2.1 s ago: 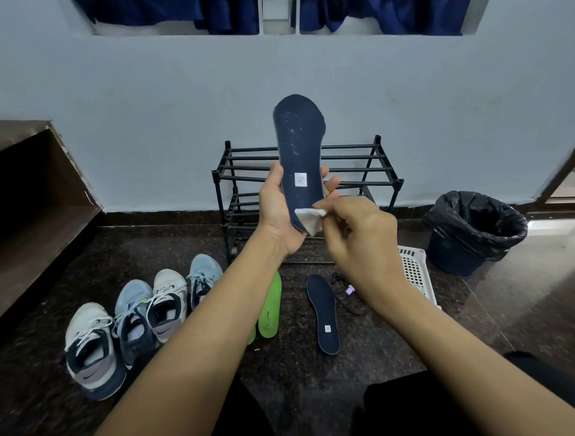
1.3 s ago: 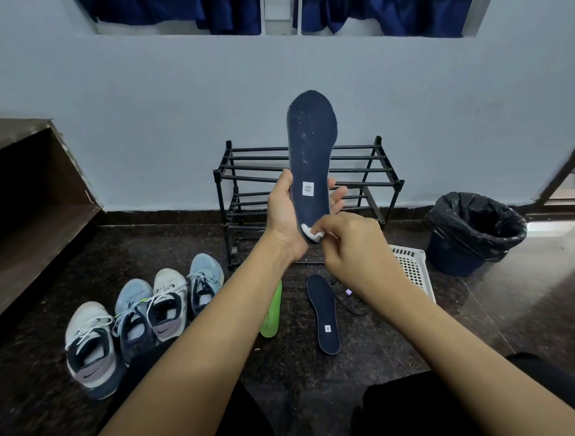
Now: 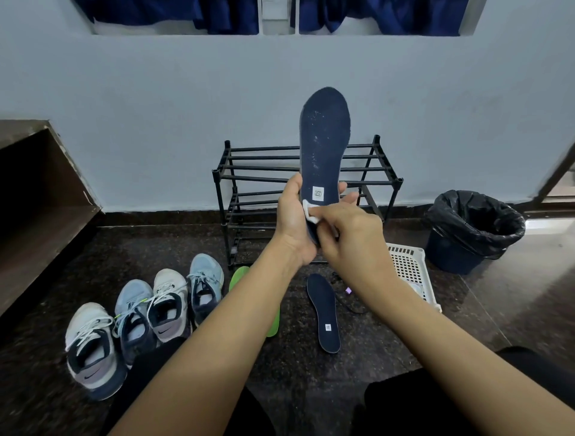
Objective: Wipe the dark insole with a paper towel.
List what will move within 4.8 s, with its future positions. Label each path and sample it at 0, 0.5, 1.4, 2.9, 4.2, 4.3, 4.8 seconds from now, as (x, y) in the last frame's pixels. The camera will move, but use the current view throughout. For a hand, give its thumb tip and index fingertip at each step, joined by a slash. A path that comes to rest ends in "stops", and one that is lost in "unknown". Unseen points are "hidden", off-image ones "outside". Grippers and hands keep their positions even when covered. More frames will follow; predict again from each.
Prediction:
dark blue insole: (322, 165) (310, 172) (322, 179) (333, 184) (307, 177) (313, 180) (322, 178)
white paper towel: (309, 211) (305, 218) (313, 216) (323, 214) (314, 229) (318, 223) (323, 215)
left hand: (306, 176)/(341, 184) (297, 174)/(333, 186) (301, 178)/(345, 191) (313, 180)/(355, 191) (293, 172)/(330, 180) (298, 174)/(339, 190) (304, 177)/(346, 187)
right hand: (325, 224)/(308, 213) (319, 225)/(306, 221) (328, 223)/(311, 218) (338, 216)/(321, 211) (331, 233)/(315, 231) (336, 231)/(323, 228) (341, 217)/(324, 219)

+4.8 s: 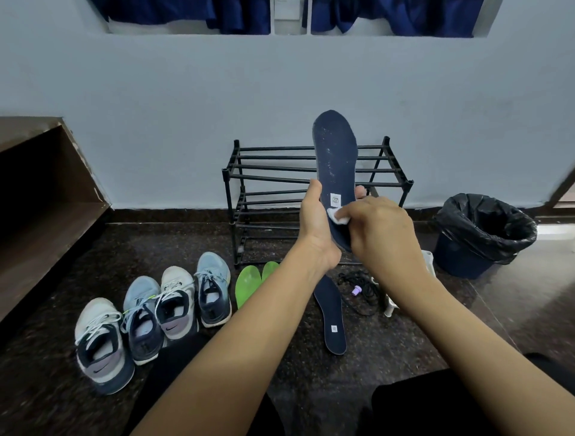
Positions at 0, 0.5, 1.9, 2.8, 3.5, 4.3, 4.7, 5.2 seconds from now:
dark blue insole: (336, 179) (336, 189) (351, 178) (359, 180) (329, 173) (357, 181) (334, 177) (323, 167)
white paper towel: (336, 216) (330, 216) (339, 213) (347, 208) (330, 235) (344, 203) (330, 233) (332, 263)
left hand: (318, 177)/(360, 188) (315, 185)/(359, 196) (332, 188)/(368, 195) (338, 183)/(378, 194) (314, 175)/(348, 180) (339, 185)/(374, 192) (316, 180)/(349, 185) (307, 167)/(340, 166)
right hand: (354, 218)/(337, 219) (346, 216)/(329, 221) (352, 216)/(334, 216) (361, 211)/(346, 205) (342, 237)/(324, 229) (358, 210)/(343, 205) (342, 238)/(325, 229) (344, 260)/(327, 255)

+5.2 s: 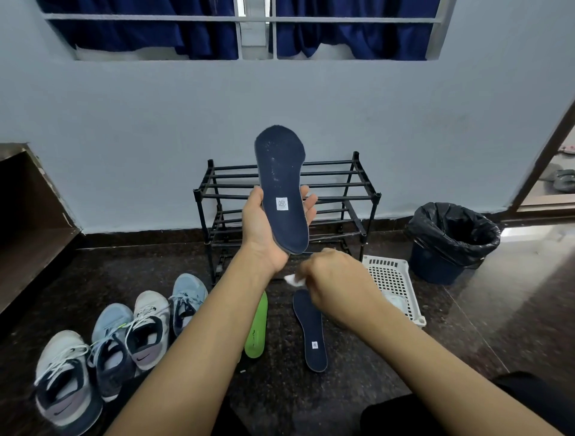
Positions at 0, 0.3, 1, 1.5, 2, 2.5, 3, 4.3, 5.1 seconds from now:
dark blue insole: (281, 187) (293, 191) (296, 199) (308, 201) (318, 201) (307, 202) (301, 206) (297, 197) (309, 202)
white paper towel: (294, 280) (336, 213) (296, 244) (300, 230) (306, 222) (296, 229) (289, 229) (285, 215) (294, 218)
left hand: (266, 188)/(297, 185) (283, 192)/(309, 188) (278, 187)/(316, 198) (293, 199)/(333, 206) (302, 205)/(338, 212) (288, 199)/(329, 210) (283, 204)/(323, 210) (284, 202)/(315, 206) (295, 208)/(324, 212)
right hand: (305, 277)/(289, 273) (350, 220)/(339, 211) (303, 248)/(294, 244) (313, 236)/(299, 228) (320, 228)/(309, 228) (310, 230)/(296, 236) (302, 234)/(289, 237) (298, 218)/(285, 224) (306, 223)/(293, 220)

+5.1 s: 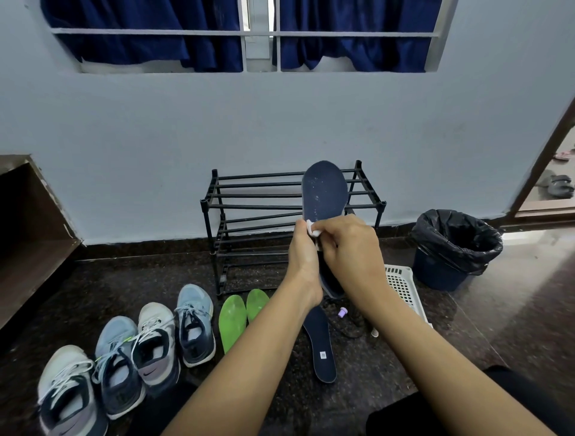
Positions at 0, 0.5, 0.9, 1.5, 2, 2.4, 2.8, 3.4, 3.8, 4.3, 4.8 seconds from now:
dark blue insole: (325, 213) (321, 217) (313, 224) (317, 225) (311, 227) (311, 228) (321, 222) (313, 228) (317, 218) (298, 239) (294, 233)
white paper towel: (312, 229) (308, 233) (300, 241) (303, 239) (296, 240) (294, 240) (302, 235) (297, 243) (304, 237) (297, 253) (295, 258)
left hand: (311, 220)/(340, 223) (307, 221)/(337, 227) (296, 226)/(331, 227) (298, 223)/(333, 226) (292, 225)/(325, 228) (295, 227)/(327, 231) (306, 229)/(331, 235) (298, 232)/(325, 235) (308, 229)/(329, 230) (277, 209)/(319, 221) (275, 210)/(311, 216)
right hand: (324, 234)/(310, 231) (323, 241)/(308, 239) (316, 255)/(299, 256) (317, 249)/(303, 249) (309, 250)/(296, 250) (308, 257)/(295, 259) (317, 245)/(305, 244) (313, 261)/(302, 257) (321, 249)/(310, 248) (321, 264)/(304, 260) (312, 268)/(296, 266)

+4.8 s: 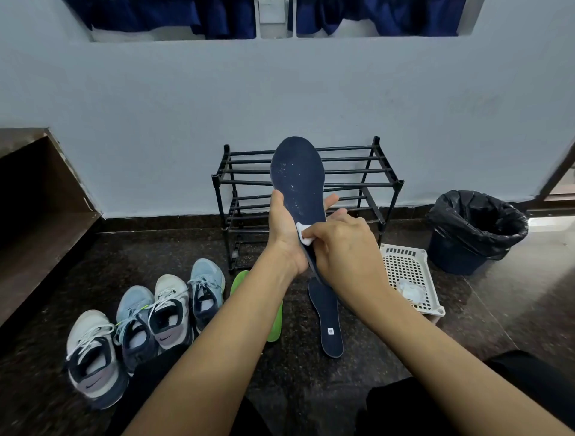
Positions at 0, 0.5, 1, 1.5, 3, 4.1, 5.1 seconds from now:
dark blue insole: (305, 209) (306, 202) (314, 198) (318, 201) (311, 211) (322, 208) (326, 201)
white paper towel: (304, 233) (300, 227) (304, 217) (307, 220) (302, 231) (311, 223) (317, 214)
left hand: (285, 184)/(323, 191) (288, 189)/(326, 199) (296, 190)/(330, 201) (305, 194)/(335, 207) (294, 193)/(325, 205) (304, 195)/(337, 205) (311, 193)/(339, 205)
right hand: (321, 244)/(305, 241) (316, 235)/(302, 238) (319, 221)/(303, 220) (319, 221)/(303, 221) (314, 233)/(298, 232) (327, 244)/(318, 247) (335, 227)/(319, 225)

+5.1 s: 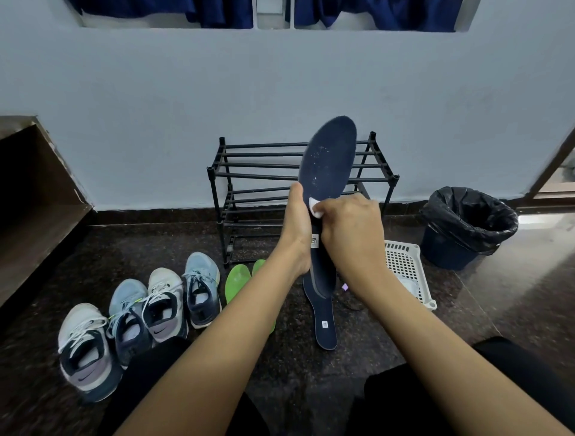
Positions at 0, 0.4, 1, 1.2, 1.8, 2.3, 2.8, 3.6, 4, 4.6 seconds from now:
dark blue insole: (323, 193) (319, 198) (321, 199) (324, 197) (320, 199) (326, 195) (327, 192) (312, 206) stops
white paper towel: (314, 207) (311, 214) (306, 212) (308, 209) (303, 208) (309, 206) (318, 206) (306, 222) (309, 219) (307, 224)
left hand: (309, 185)/(337, 197) (302, 186)/(333, 197) (303, 191)/(336, 205) (306, 191)/(336, 205) (304, 192)/(333, 204) (310, 196)/(333, 211) (313, 190)/(342, 201) (297, 185)/(331, 197) (300, 184)/(334, 197) (297, 184)/(330, 200)
right hand: (332, 220)/(316, 218) (328, 227)/(316, 225) (323, 217)/(307, 223) (324, 219)/(307, 217) (317, 220)/(300, 217) (324, 217)/(308, 212) (334, 213)/(319, 211) (324, 239)/(312, 239) (327, 236)/(316, 236) (325, 244)/(315, 242)

